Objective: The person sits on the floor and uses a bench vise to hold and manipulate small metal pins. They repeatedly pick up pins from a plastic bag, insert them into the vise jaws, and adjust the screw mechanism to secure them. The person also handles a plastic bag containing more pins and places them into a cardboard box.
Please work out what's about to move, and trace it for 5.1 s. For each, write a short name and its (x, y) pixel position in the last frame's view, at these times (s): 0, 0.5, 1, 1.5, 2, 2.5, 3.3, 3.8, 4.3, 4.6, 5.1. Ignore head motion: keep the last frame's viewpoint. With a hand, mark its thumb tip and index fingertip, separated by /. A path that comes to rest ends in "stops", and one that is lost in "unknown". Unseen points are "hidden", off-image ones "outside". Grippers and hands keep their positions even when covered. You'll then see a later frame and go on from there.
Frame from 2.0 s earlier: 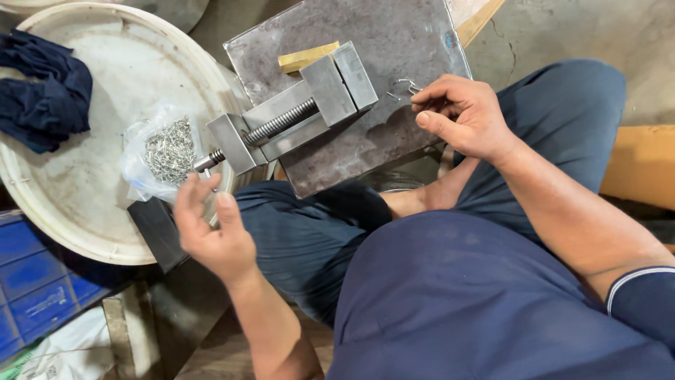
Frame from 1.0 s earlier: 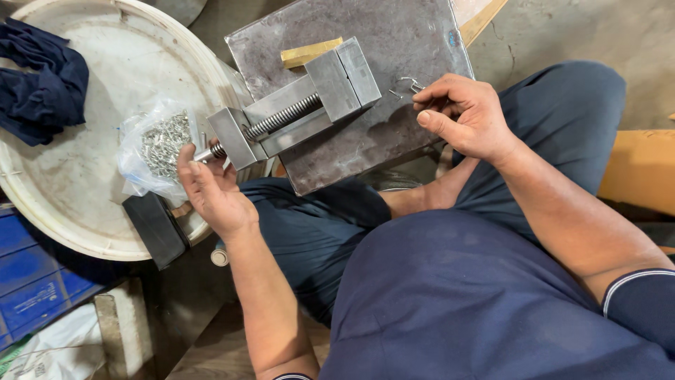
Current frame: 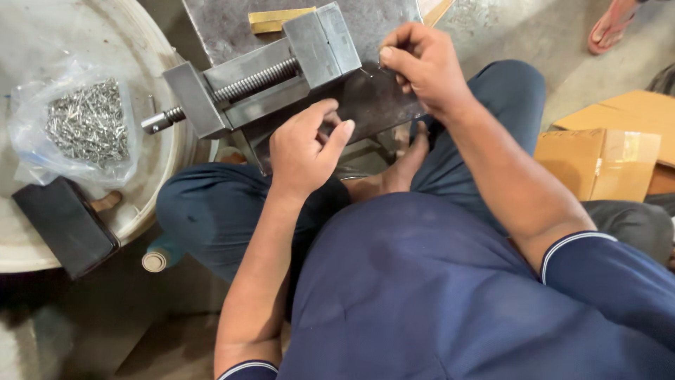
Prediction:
small bent metal pin: (382, 65) (362, 107) (366, 33) (343, 20) (335, 24) stops
small bent metal pin: hidden hidden hidden hidden hidden (375, 69) (353, 41) (336, 18) (334, 17) (333, 22) (333, 22)
left hand: (347, 124)/(336, 106) (362, 114)/(357, 115) (372, 111)/(359, 99) (365, 115)/(355, 102) (363, 118)/(353, 108) (367, 114)/(357, 98) (362, 112)/(354, 101) (364, 116)/(353, 104) (363, 116)/(352, 104) (364, 116)/(353, 103) (364, 118)/(355, 112)
right hand: (384, 53)/(385, 51) (370, 106)/(368, 100) (377, 34)/(378, 26) (351, 18)/(355, 12) (394, 51)/(394, 42) (384, 77)/(385, 70) (375, 73)/(375, 65) (345, 14)/(344, 7) (349, 20)/(339, 8) (382, 16)/(376, 6) (406, 62)/(405, 53)

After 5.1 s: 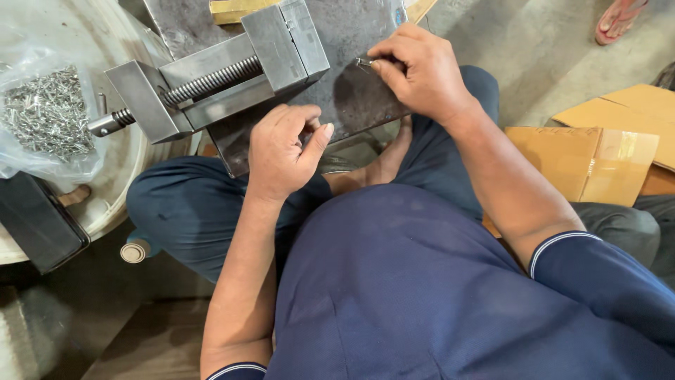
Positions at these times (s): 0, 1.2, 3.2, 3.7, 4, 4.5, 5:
small bent metal pin: (365, 62) (300, 17) hidden hidden hidden hidden hidden
left hand: (330, 126)/(319, 120) (333, 117)/(326, 98) unknown
right hand: (379, 64)/(378, 54) (305, 15)/(308, 5) (324, 86)/(332, 79) (319, 85)/(324, 79) (316, 78)/(320, 74) (283, 105)/(284, 101) (286, 109)/(289, 105)

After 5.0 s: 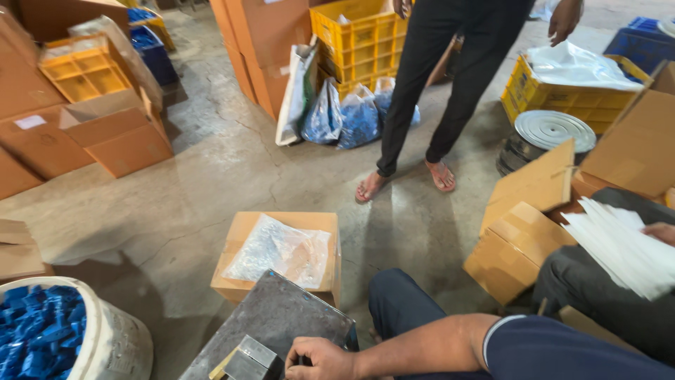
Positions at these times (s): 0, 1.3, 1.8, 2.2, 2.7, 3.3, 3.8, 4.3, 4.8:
small bent metal pin: hidden hidden (297, 330) (297, 330) (301, 324) (305, 317) (299, 339) (293, 345) (268, 325)
left hand: (299, 353)/(293, 354) (304, 370)/(293, 360) (289, 366)/(284, 361) (288, 365)/(282, 360) (290, 360)/(282, 356) (299, 354)/(293, 354) (310, 341)/(303, 341) (301, 350)/(298, 363) (291, 355)/(287, 350)
right hand: (290, 373)/(292, 370) (314, 355)/(310, 353) (250, 329)/(252, 324) (252, 328)/(251, 324) (265, 314)/(259, 312) (312, 317)/(305, 313) (304, 334)/(304, 330) (301, 341)/(293, 334) (276, 321)/(277, 315)

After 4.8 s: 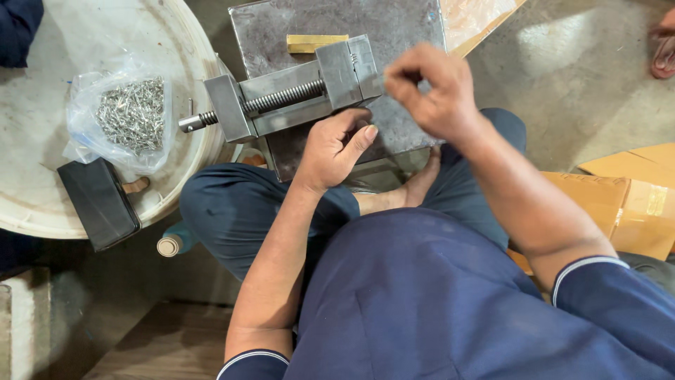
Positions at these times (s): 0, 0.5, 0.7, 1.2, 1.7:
small bent metal pin: (382, 78) (352, 50) (351, 52) hidden hidden
right hand: (389, 81)/(396, 76) (363, 52)/(366, 46) (360, 54)/(364, 45) (515, 19)/(515, 18) (488, 5)/(515, 4)

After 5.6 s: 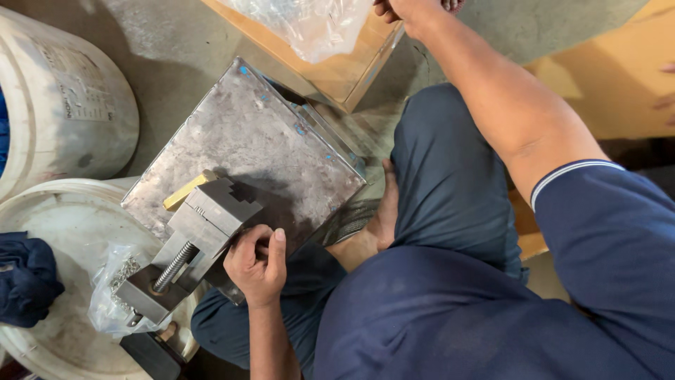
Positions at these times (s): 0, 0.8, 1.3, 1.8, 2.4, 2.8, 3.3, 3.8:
large clear plastic bag of pins: (311, 19) (315, 24) (329, 34) (349, 37) (349, 23) stops
closed cardboard box: (316, 44) (316, 44) (316, 44) (316, 44) (311, 55) outside (304, 59) (304, 59)
left hand: (278, 229)/(271, 230) (277, 229)/(270, 232) (277, 228)/(272, 233) (278, 229)/(270, 232) (275, 230)/(269, 236) (275, 229)/(267, 231) (275, 210)/(264, 208) (301, 262)/(293, 257)

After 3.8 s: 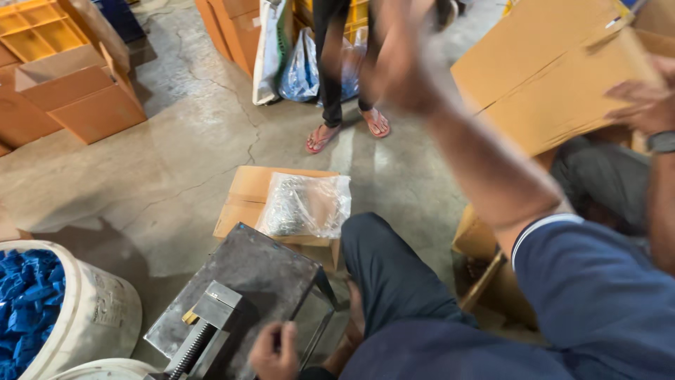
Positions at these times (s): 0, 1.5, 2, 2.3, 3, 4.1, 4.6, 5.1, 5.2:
large clear plastic bag of pins: (304, 206) (304, 206) (304, 206) (304, 206) (302, 199) hidden hidden (318, 208) (318, 208)
left hand: (292, 322)/(285, 323) (373, 326)/(356, 306) (303, 362)/(296, 362) (299, 345)/(283, 338) (304, 364)/(293, 363) (306, 364)/(289, 362) (306, 365)/(290, 374) stops

